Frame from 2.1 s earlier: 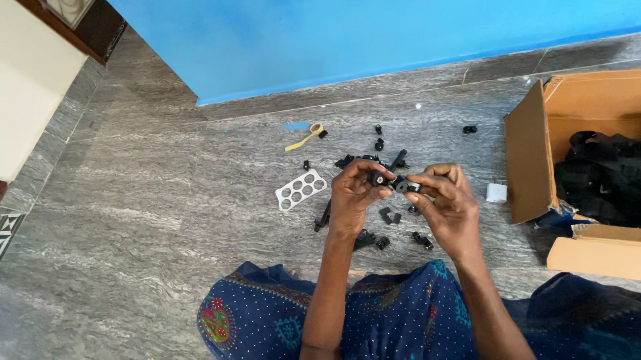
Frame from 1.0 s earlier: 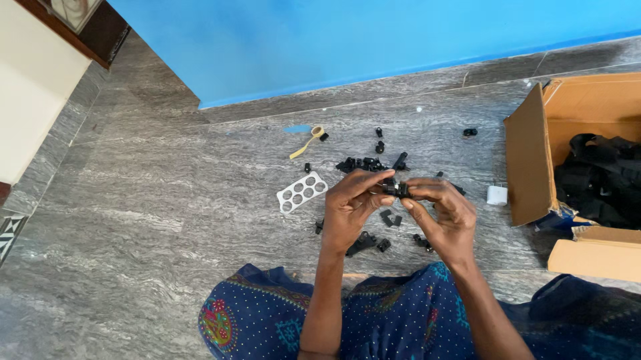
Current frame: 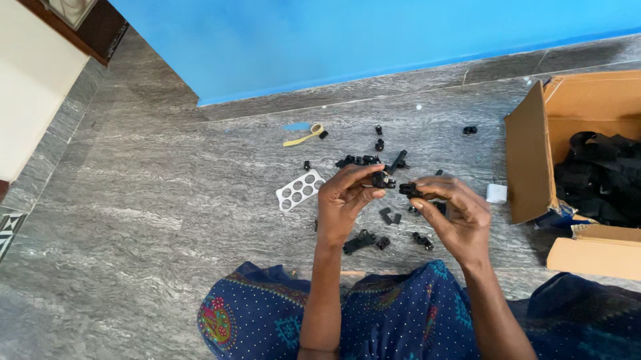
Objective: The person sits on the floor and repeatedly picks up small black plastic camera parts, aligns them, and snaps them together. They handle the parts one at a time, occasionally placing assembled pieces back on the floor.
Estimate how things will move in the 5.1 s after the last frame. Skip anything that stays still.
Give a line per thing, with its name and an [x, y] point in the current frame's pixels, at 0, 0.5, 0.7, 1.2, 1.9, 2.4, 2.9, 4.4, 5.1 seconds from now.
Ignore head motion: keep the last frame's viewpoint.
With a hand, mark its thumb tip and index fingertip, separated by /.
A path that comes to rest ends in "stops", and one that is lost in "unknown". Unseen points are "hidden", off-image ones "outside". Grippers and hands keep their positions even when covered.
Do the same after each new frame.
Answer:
black swivel mount with screw: [382, 180] [384, 181] [381, 183] [389, 184] [390, 183] [416, 190] [606, 166] hidden hidden
black pronged mount adapter: [409, 190] [405, 192] [405, 191] [402, 191] [407, 187] [421, 198] [603, 175] hidden hidden
black round mount with silver screw: hidden hidden hidden hidden hidden hidden hidden [406, 173] [399, 157]
left hand: [383, 191]/[379, 166] [384, 192]/[380, 169] [380, 193]/[378, 169] [391, 195]/[389, 170] [390, 194]/[389, 169] [407, 197]/[406, 185] [367, 178]/[363, 168] [418, 185]/[419, 159] [398, 171]/[396, 145]
right hand: [415, 203]/[419, 189] [410, 205]/[416, 191] [411, 204]/[416, 191] [407, 205]/[410, 191] [409, 198]/[413, 183] [399, 200]/[398, 178] [624, 167]/[589, 152] [425, 159]/[405, 162] [421, 163]/[409, 161]

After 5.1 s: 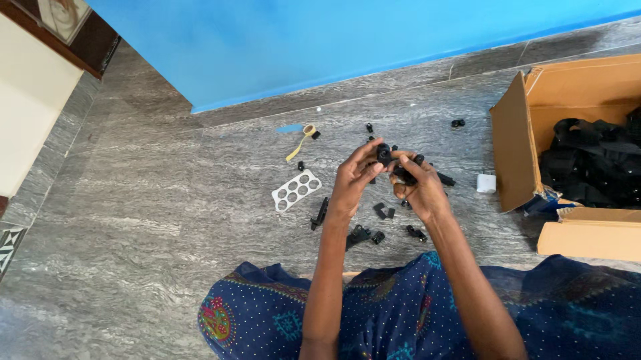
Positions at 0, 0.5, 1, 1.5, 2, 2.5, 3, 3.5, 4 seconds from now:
black round mount with silver screw: [384, 153] [387, 162] [366, 151] [379, 175] [355, 185] [349, 185] [367, 161] [380, 172] [377, 173]
black extension arm mount: [406, 175] [416, 172] [417, 166] [413, 173] [428, 164] [415, 162] [408, 163] [413, 165] [417, 162]
left hand: [383, 166]/[380, 141] [393, 178]/[389, 150] [362, 155]/[365, 140] [401, 178]/[398, 154] [364, 186]/[358, 177] [359, 182]/[354, 174] [376, 166]/[374, 152] [379, 182]/[380, 163] [378, 184]/[372, 154]
right hand: [405, 158]/[394, 156] [394, 171]/[396, 163] [425, 148]/[405, 142] [428, 143]/[398, 140] [424, 145]/[409, 146] [418, 153]/[405, 146] [413, 156]/[401, 142] [419, 160]/[418, 153] [413, 174]/[420, 155]

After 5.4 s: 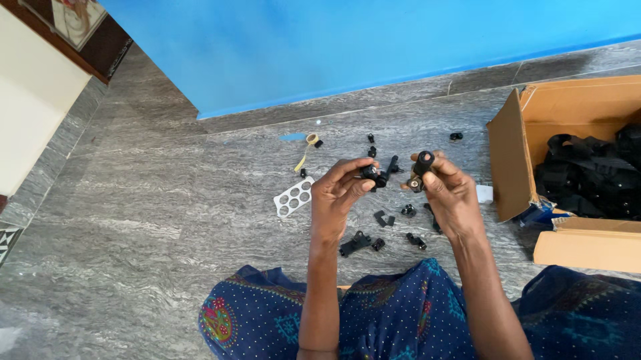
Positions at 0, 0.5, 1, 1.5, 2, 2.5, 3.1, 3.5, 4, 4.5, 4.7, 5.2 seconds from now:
black round mount with silver screw: [373, 176] [389, 183] [391, 183] [384, 179] [385, 178] [381, 178] [380, 167] [342, 174] [342, 176] [361, 175] [370, 174] [383, 168]
black extension arm mount: [422, 169] [428, 168] [425, 169] [424, 168] [419, 173] [411, 179] [417, 173] [388, 180] [358, 188] stops
small black mount adapter: hidden hidden hidden hidden hidden hidden hidden [370, 186] [366, 186] [389, 176] [401, 169] [410, 166]
left hand: [373, 184]/[368, 161] [392, 194]/[389, 169] [396, 195]/[391, 169] [387, 189]/[383, 166] [389, 190]/[382, 168] [390, 187]/[385, 167] [386, 176]/[382, 155] [345, 176]/[338, 162] [344, 178]/[338, 166] [362, 178]/[359, 167] [372, 176]/[369, 163] [389, 178]/[381, 157]
right hand: [423, 176]/[419, 159] [437, 170]/[430, 161] [428, 174]/[424, 161] [431, 169]/[422, 154] [437, 165]/[424, 164] [423, 172]/[415, 167] [403, 181]/[398, 172] [374, 209]/[376, 191] [365, 193]/[364, 186] [393, 183]/[389, 171] [403, 176]/[399, 160] [417, 166]/[419, 162]

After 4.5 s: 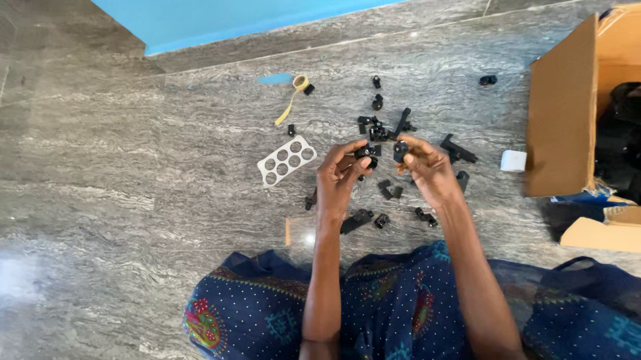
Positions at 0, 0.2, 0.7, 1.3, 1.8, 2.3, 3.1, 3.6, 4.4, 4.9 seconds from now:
black round mount with silver screw: [367, 155] [379, 160] [398, 162] [401, 175] [392, 183] [397, 184] [397, 175] [389, 169] [355, 154] [392, 164]
small black mount adapter: [401, 151] [418, 151] [436, 163] [423, 180] [426, 186] [421, 185] [430, 171] hidden hidden hidden
black mount connector with hole: hidden hidden hidden hidden hidden hidden hidden hidden [375, 137] [426, 156]
left hand: [368, 160]/[363, 143] [382, 165]/[377, 144] [405, 177]/[395, 146] [409, 191]/[398, 161] [399, 196]/[390, 169] [403, 196]/[397, 168] [403, 189]/[399, 161] [397, 180]/[390, 152] [359, 160]/[351, 139] [395, 175]/[389, 148]
right hand: [405, 158]/[401, 142] [420, 159]/[415, 135] [444, 160]/[447, 154] [428, 187]/[437, 180] [423, 194]/[428, 180] [417, 196]/[416, 168] [432, 183]/[433, 157] [636, 123]/[605, 112] [373, 146]/[373, 134] [430, 163]/[423, 139]

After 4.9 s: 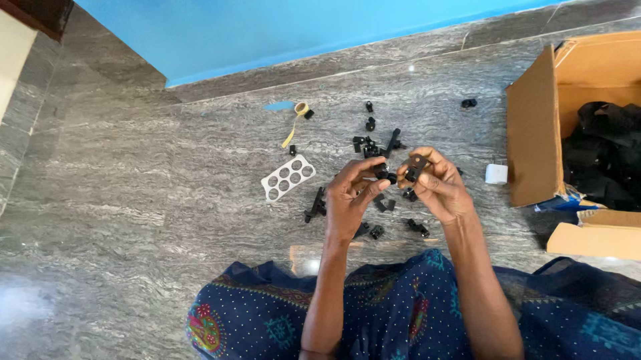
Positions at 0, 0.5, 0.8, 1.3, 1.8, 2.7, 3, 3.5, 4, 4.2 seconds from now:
black round mount with silver screw: [385, 174] [391, 181] [386, 179] [391, 187] [378, 185] [394, 179] [386, 172] [380, 170] [390, 168] [389, 166]
black mount connector with hole: [416, 168] [423, 175] [413, 183] [407, 193] [421, 190] [407, 187] [415, 174] [414, 174] [406, 174] [402, 172]
left hand: [388, 184]/[382, 160] [396, 192]/[390, 165] [391, 192]/[383, 164] [393, 199]/[392, 174] [380, 194]/[376, 170] [399, 194]/[394, 163] [390, 183]/[385, 161] [387, 180]/[381, 156] [395, 178]/[392, 157] [395, 174]/[390, 155]
right hand: [419, 174]/[412, 153] [430, 186]/[424, 160] [431, 191]/[418, 171] [418, 201]/[408, 182] [433, 195]/[425, 178] [416, 198]/[403, 175] [412, 187]/[405, 168] [408, 190]/[400, 166] [398, 189]/[394, 174] [394, 182]/[393, 168]

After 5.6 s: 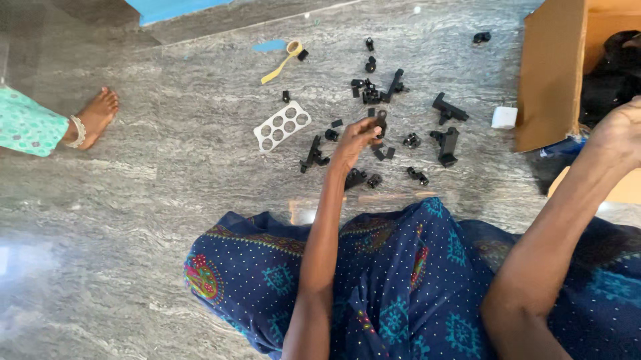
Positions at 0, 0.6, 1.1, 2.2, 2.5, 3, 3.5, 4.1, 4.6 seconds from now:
black hinged mount piece: [380, 124] [413, 144] [395, 165] [325, 128] [336, 130] [336, 130] [336, 130] [336, 130] hidden
flat black rectangular pad: [372, 112] [372, 112] [372, 112] [372, 112] [372, 112] [372, 112] [370, 116] [386, 126] [399, 126]
flat black rectangular pad: [377, 148] [377, 148] [377, 148] [377, 148] [377, 148] [383, 150] [392, 142] [408, 114] [430, 114]
left hand: [380, 128]/[381, 118] [408, 124]/[402, 94] [394, 133]/[391, 106] [334, 134]/[338, 128] [329, 134]/[329, 121] [345, 136]/[343, 131] [374, 123]/[366, 112] [381, 125]/[383, 124] [385, 126]/[388, 117]
right hand: outside [413, 119]/[413, 85] [414, 126]/[413, 99] [386, 156]/[385, 141] [382, 160]/[380, 147] [391, 160]/[389, 142] [400, 148]/[398, 140] [414, 119]/[411, 114] [436, 119]/[429, 100]

